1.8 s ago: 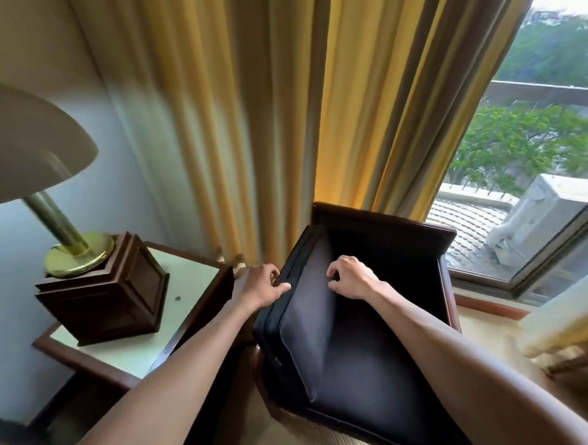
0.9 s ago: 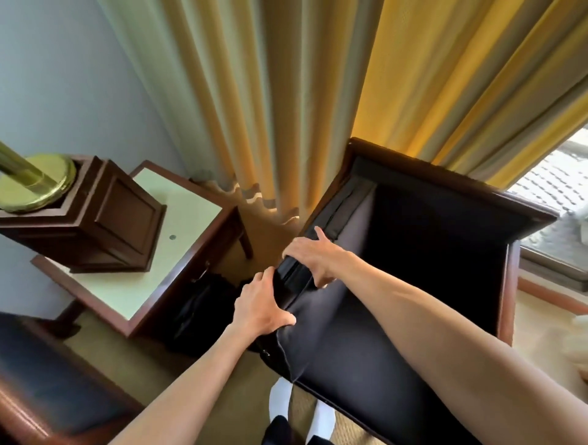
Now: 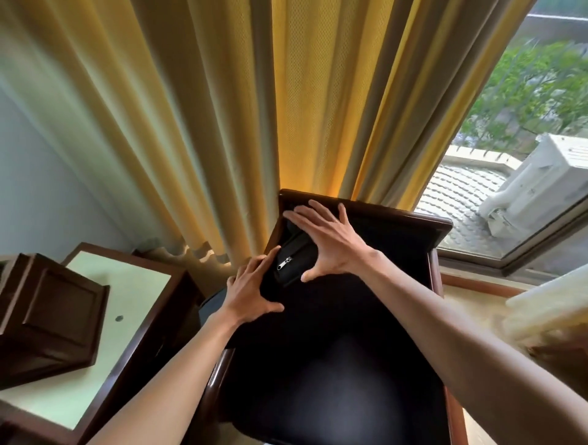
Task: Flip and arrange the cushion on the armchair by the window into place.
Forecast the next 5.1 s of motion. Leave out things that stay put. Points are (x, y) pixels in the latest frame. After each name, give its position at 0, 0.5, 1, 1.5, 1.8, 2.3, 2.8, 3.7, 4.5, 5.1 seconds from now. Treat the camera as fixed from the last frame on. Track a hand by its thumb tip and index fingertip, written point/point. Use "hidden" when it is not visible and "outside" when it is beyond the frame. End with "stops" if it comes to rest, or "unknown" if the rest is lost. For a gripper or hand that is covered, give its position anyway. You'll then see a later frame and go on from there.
black zippered armchair cushion: (285, 298) (317, 284) (331, 297) (344, 300) (382, 313) (374, 314) (329, 322) (344, 335) (352, 269) (357, 244)
left hand: (285, 309)/(278, 244) (285, 298)/(281, 246) (295, 304)/(265, 242) (300, 295)/(290, 247) (350, 321)/(345, 257) (323, 322)/(313, 273) (373, 311)/(368, 262) (295, 330)/(311, 293) (304, 257)/(321, 232) (311, 239)/(318, 218)
right hand: (303, 282)/(289, 215) (350, 277)/(343, 234) (357, 311)/(359, 256) (345, 300)/(355, 256) (411, 327)/(412, 284) (335, 293)/(343, 244) (440, 300)/(430, 251) (391, 339)/(385, 305) (378, 277)/(383, 244) (395, 252)/(405, 226)

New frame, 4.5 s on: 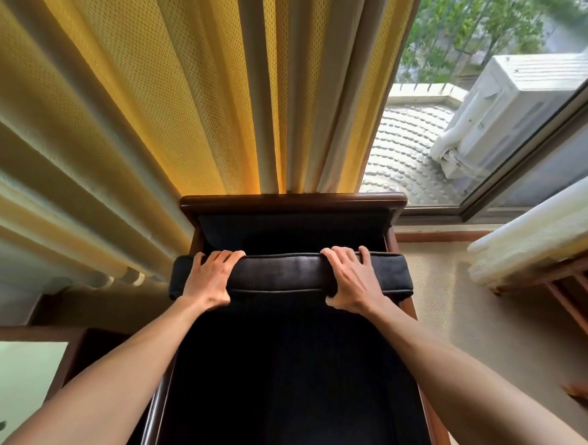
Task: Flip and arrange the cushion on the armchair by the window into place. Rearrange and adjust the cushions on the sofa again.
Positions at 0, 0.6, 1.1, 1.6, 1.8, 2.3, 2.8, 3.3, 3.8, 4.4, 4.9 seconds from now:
black zippered armchair cushion: (292, 292) (293, 255) (295, 256) (267, 327) (267, 327) hidden hidden hidden hidden hidden hidden
left hand: (225, 295)/(242, 252) (233, 261)/(237, 231) (239, 257)/(240, 228) (5, 245)/outside unknown
right hand: (326, 299)/(325, 252) (343, 253)/(351, 217) (355, 254)/(351, 219) (116, 196)/(109, 186) outside unknown

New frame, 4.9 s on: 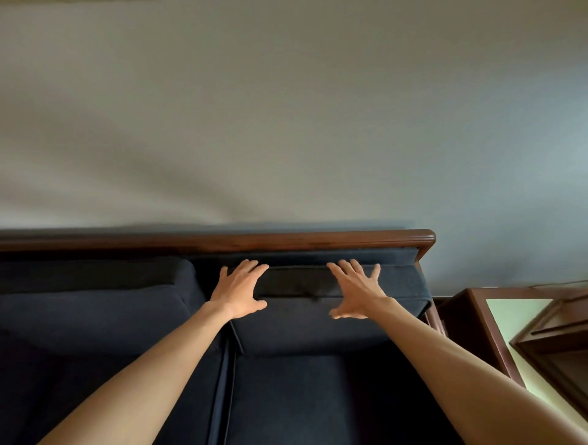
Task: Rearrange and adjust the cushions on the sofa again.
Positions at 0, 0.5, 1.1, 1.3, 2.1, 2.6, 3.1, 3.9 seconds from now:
dark navy sofa back cushion: (317, 310) (333, 305) (333, 305) (333, 305) (333, 305) hidden hidden hidden
dark navy sofa back cushion: (101, 310) (101, 310) (99, 309) (102, 310) (126, 312) stops
left hand: (266, 300)/(267, 261) (81, 300)/(82, 256) (31, 314)/(46, 256) (36, 314)/(53, 262) (5, 315)/(14, 272) outside outside outside
right hand: (331, 316)/(331, 262) (123, 298)/(133, 266) (123, 314)/(132, 255) (130, 316)/(143, 265) (104, 319)/(114, 265) outside outside outside

